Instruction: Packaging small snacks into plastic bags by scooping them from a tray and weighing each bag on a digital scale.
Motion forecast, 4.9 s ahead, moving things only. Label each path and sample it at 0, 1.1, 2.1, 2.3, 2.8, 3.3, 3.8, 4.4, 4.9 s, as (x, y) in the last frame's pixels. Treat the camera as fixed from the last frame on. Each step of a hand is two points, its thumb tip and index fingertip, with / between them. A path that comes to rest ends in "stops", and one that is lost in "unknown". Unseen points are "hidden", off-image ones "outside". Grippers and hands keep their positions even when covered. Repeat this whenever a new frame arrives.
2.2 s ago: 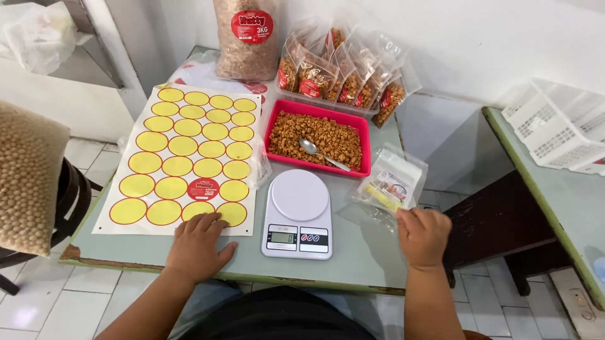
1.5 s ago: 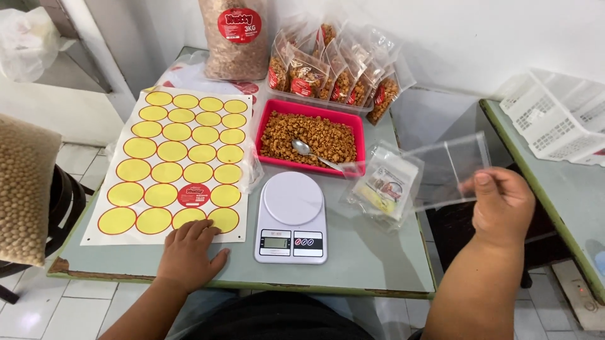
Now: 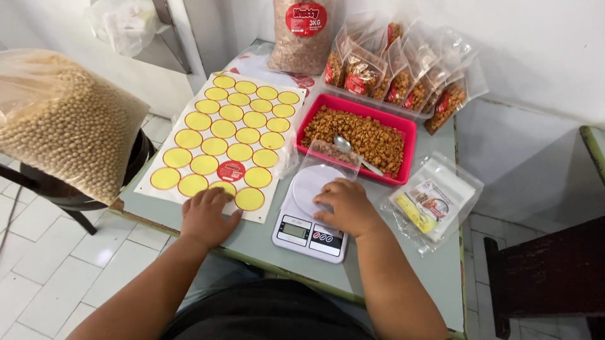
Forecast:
clear plastic zip pouch: (322, 179) (342, 176) stops
sticker backing sheet with yellow circles: (227, 144) (180, 155) (226, 159) (226, 167) (210, 170) (220, 186) (221, 193) stops
round red label sticker: (231, 171) (162, 187) (252, 195) (246, 194) (259, 193) (289, 206) (289, 211) hidden hidden
left hand: (241, 211)/(232, 199) (100, 193)/(100, 191) (243, 210)/(243, 193) (254, 209)/(265, 192) (252, 217)/(245, 205) (264, 228)/(262, 238) (272, 235)/(263, 218) (283, 237)/(278, 211) (278, 235)/(278, 211)
right hand: (315, 214)/(316, 203) (317, 209)/(317, 203) (297, 213)/(302, 214) (297, 217)/(293, 218) (291, 222)/(286, 210) (291, 214)/(290, 203) (293, 214)/(291, 210) (296, 213)/(301, 214) (295, 213)/(297, 211)

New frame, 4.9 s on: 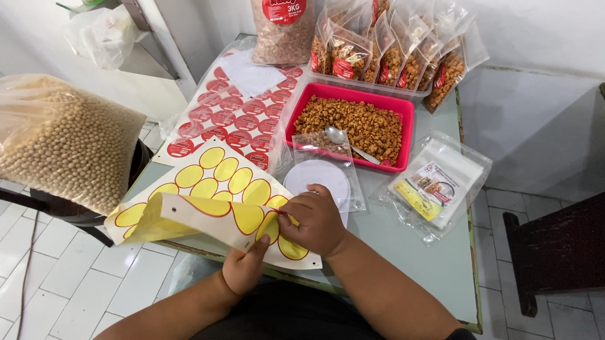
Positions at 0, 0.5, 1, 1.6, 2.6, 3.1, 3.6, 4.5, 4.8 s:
sticker backing sheet with yellow circles: (213, 201) (211, 202) (214, 205) (207, 201) (224, 185) (202, 187) (168, 201) (177, 205) (192, 199)
round red label sticker: hidden hidden (276, 214) hidden (297, 187) (315, 171) (314, 175) (319, 171) (318, 173)
left hand: (267, 239)/(267, 213) (263, 240)/(256, 221) (265, 241)/(264, 229) (266, 243)/(266, 225) (235, 246)/(230, 220) (156, 246)/(159, 238) (34, 247)/(72, 211) (112, 214)/(114, 206) (160, 231)/(145, 211)
right hand: (280, 215)/(282, 213) (275, 217)/(275, 216) (284, 214)/(285, 217) (273, 216)/(274, 220) (312, 187)/(305, 186) (330, 175)/(322, 178) (327, 176)/(320, 180) (334, 174)/(326, 175) (334, 175)/(326, 174)

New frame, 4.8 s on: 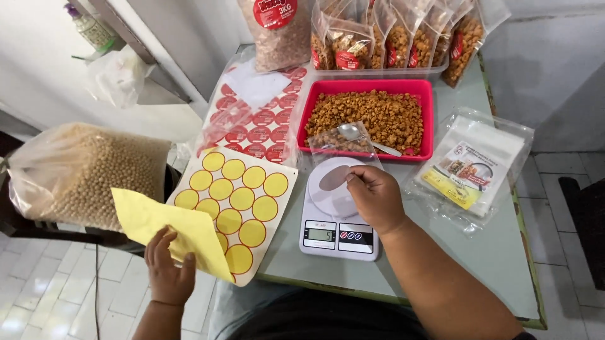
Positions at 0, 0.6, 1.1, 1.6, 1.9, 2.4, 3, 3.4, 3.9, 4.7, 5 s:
sticker backing sheet with yellow circles: (216, 217) (223, 205) (244, 179) (251, 183) (247, 179) (227, 169) (213, 181) (204, 191) (201, 192) (207, 194) (200, 205)
round red label sticker: (335, 178) (339, 176) (341, 175) (346, 172) (344, 179) (339, 175) (342, 175) (342, 177) (338, 177) (352, 164) (355, 173)
left hand: (189, 253)/(174, 235) (217, 238)/(188, 212) (261, 201)/(238, 173) (270, 200)/(252, 172) (289, 232)/(282, 204) (269, 209)/(257, 190) (213, 240)/(216, 215) (206, 246)/(182, 212) (238, 219)/(237, 196) (261, 216)/(276, 201) (257, 227)/(263, 224)
right hand: (352, 178)/(343, 178) (354, 176)/(347, 177) (353, 175)/(348, 176) (360, 173)/(353, 172) (355, 173)/(349, 173) (355, 176)/(349, 177) (356, 176)/(350, 176) (354, 177)/(349, 179) (352, 177)/(346, 178) (366, 167)/(358, 166) (366, 163)/(360, 159)

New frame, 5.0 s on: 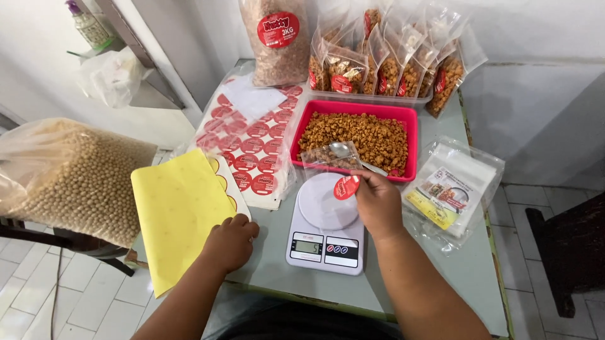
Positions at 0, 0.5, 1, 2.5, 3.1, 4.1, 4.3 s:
clear plastic zip pouch: (336, 185) (336, 185) (336, 185) (331, 186) (321, 178) stops
round red label sticker: (346, 187) (316, 209) (319, 209) (353, 180) (332, 188) (326, 181) (325, 182)
left hand: (246, 238)/(253, 236) (302, 218)/(311, 216) (306, 208)/(308, 206) (302, 187)/(297, 184) (299, 188)/(295, 177) (310, 183)/(312, 188) (312, 186)/(312, 190)
right hand: (356, 178)/(351, 174) (329, 208)/(318, 199) (339, 197)/(334, 185) (365, 170)/(365, 173) (346, 181)/(345, 181) (338, 179)/(335, 181) (336, 180)/(333, 182)

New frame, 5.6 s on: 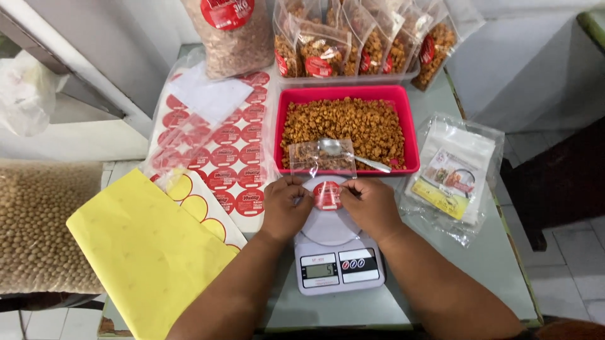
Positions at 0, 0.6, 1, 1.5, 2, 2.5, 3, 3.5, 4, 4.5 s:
left hand: (309, 193)/(307, 197) (309, 194)/(310, 199) (310, 194)/(311, 199) (311, 195)/(309, 199) (312, 199)/(310, 202) (315, 200)/(307, 191) (314, 200)/(311, 191) (314, 204)/(320, 192) (313, 203)/(319, 190) (306, 200)/(315, 192)
right hand: (341, 188)/(339, 191) (340, 190)/(339, 196) (338, 190)/(339, 196) (338, 191)/(338, 194) (339, 193)/(340, 195) (327, 208)/(337, 179) (309, 231)/(331, 195) (312, 233)/(330, 197) (331, 238)/(342, 205) (328, 243)/(338, 214)

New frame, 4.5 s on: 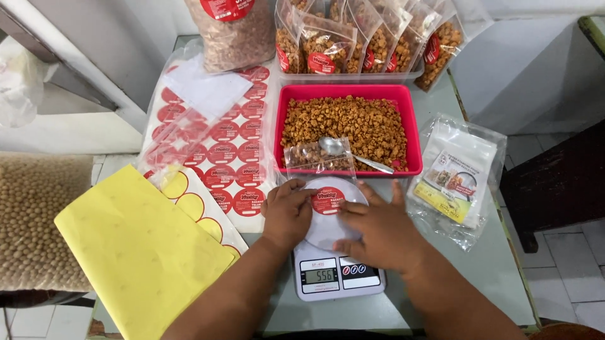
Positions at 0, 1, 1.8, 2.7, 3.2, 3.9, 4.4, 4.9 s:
sticker backing sheet with yellow circles: (147, 251) (147, 251) (179, 259) (285, 249) (316, 276) (320, 276) (316, 278) (301, 272)
left hand: (307, 201)/(316, 192) (236, 260)/(234, 241) (113, 290)/(102, 269) (282, 275)/(249, 214) (303, 254)/(300, 240) (305, 279)/(303, 238) (301, 266)/(301, 259) (299, 283)/(291, 256)
right hand: (330, 246)/(339, 216) (334, 242)/(331, 217) (321, 260)/(314, 228) (327, 251)/(311, 216) (316, 291)/(302, 263) (365, 269)/(349, 219) (336, 269)/(325, 250) (326, 303)/(321, 286)

